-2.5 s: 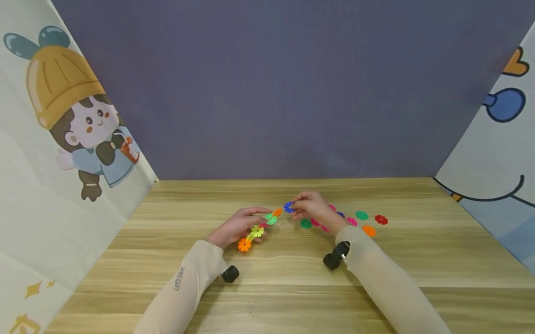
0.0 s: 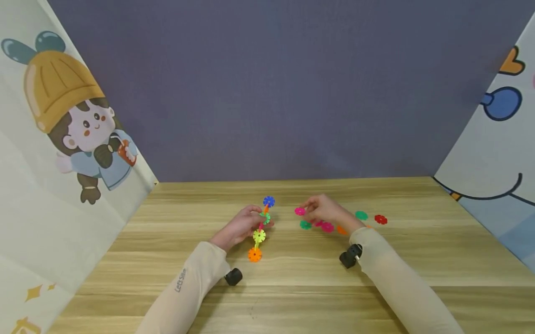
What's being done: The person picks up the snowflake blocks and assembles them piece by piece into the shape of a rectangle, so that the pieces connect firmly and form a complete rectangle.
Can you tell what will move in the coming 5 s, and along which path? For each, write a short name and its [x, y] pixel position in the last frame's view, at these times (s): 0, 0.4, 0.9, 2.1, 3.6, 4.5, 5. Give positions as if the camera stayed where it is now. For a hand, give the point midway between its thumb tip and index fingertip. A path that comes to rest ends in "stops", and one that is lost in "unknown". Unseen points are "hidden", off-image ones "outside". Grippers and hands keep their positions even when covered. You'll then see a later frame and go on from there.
multicolored snowflake block chain: [262, 229] [265, 225] [267, 230] [270, 233] [275, 232] [274, 233] [271, 236]
dark green snowflake block: [306, 225] [306, 225] [306, 221] [285, 210] [284, 209] stops
left hand: [267, 216] [266, 205] [269, 209] [273, 212] stops
right hand: [305, 215] [308, 219] [309, 224] [291, 210] [290, 211] [304, 201] [307, 208]

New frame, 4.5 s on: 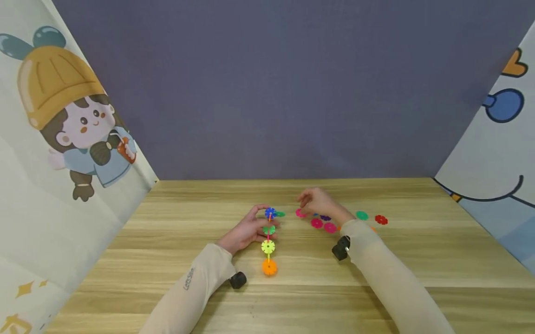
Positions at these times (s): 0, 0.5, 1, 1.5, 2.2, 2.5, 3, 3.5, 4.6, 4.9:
pink snowflake block: [300, 213] [300, 213] [300, 214] [300, 214] [288, 210] [287, 209] [286, 210] stops
right hand: [301, 208] [304, 214] [305, 217] [306, 217] [293, 210] [292, 209] stops

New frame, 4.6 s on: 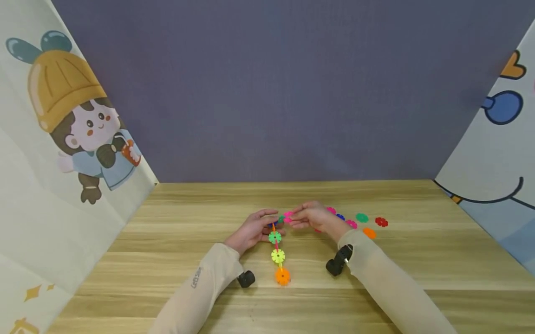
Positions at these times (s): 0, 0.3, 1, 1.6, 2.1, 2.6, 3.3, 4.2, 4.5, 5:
multicolored snowflake block chain: [277, 247] [283, 250] [287, 250] stops
dark green snowflake block: [281, 220] [280, 222] [275, 224] [275, 225] [276, 226] [276, 226] [277, 226] [276, 228] stops
light blue snowflake block: hidden hidden hidden [314, 216] [314, 215] [311, 215] [296, 214] [290, 216] [288, 217] [284, 213]
right hand: [293, 217] [292, 217] [306, 209] [315, 211] [316, 217] [314, 214] [300, 213] [294, 217] [291, 218] [297, 212]

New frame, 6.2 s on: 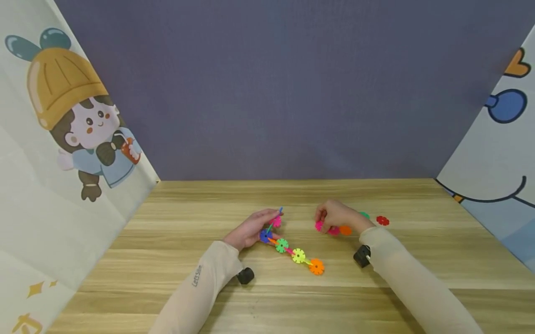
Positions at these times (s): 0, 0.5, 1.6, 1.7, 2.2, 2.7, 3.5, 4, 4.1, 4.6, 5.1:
multicolored snowflake block chain: [290, 250] [291, 250] [290, 251] [290, 251] [288, 251] [287, 253] [288, 253] [291, 252] [293, 247] [296, 235] [297, 238]
pink snowflake block: [320, 225] [319, 225] [287, 204] [286, 205] [285, 207] [284, 209] [285, 210] [282, 206] [279, 204] [272, 198] [274, 203]
left hand: [283, 216] [283, 215] [283, 215] [282, 216] [281, 216] [282, 218] [283, 218] [283, 214] [281, 213] [276, 204] [278, 210]
right hand: [322, 230] [322, 226] [290, 201] [289, 202] [286, 205] [286, 206] [286, 208] [294, 203] [300, 203] [326, 209] [331, 218]

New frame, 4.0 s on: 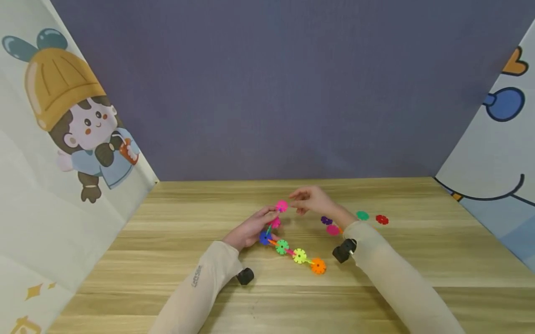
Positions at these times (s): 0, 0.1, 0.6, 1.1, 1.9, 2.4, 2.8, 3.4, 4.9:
multicolored snowflake block chain: [291, 251] [293, 247] [296, 234] [297, 237] [296, 237] [299, 240] [300, 240] [304, 243] [306, 248]
dark blue snowflake block: [266, 238] [267, 237] [270, 232] [270, 237] [268, 239] [272, 241] [273, 240] [275, 243] [278, 248]
dark green snowflake block: [269, 230] [270, 229] [270, 223] [271, 228] [269, 230] [271, 232] [273, 231] [276, 234] [278, 239]
pink snowflake block: [282, 206] [279, 204] [272, 198] [274, 203] [269, 204] [272, 206] [275, 207] [277, 208] [278, 212]
purple snowflake block: [326, 220] [326, 220] [326, 220] [329, 218] [326, 220] [324, 217] [311, 214] [292, 207] [287, 213]
left hand: [282, 214] [280, 212] [276, 204] [277, 210] [270, 204] [273, 207] [275, 207] [279, 208] [281, 214]
right hand: [293, 202] [300, 202] [326, 208] [331, 217] [330, 223] [329, 221] [318, 216] [299, 210] [292, 215]

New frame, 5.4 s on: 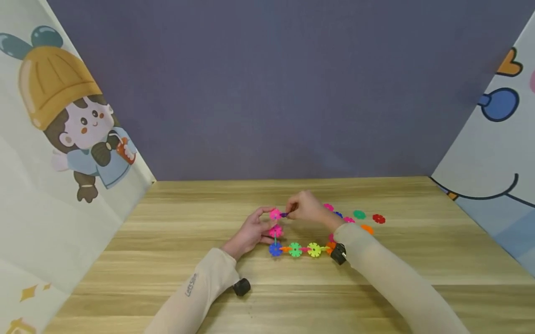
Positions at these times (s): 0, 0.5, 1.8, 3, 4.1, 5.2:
pink snowflake block: [332, 238] [332, 238] [332, 238] [332, 238] [331, 231] [307, 215]
right hand: [290, 218] [290, 218] [288, 218] [289, 218] [331, 236] [306, 212]

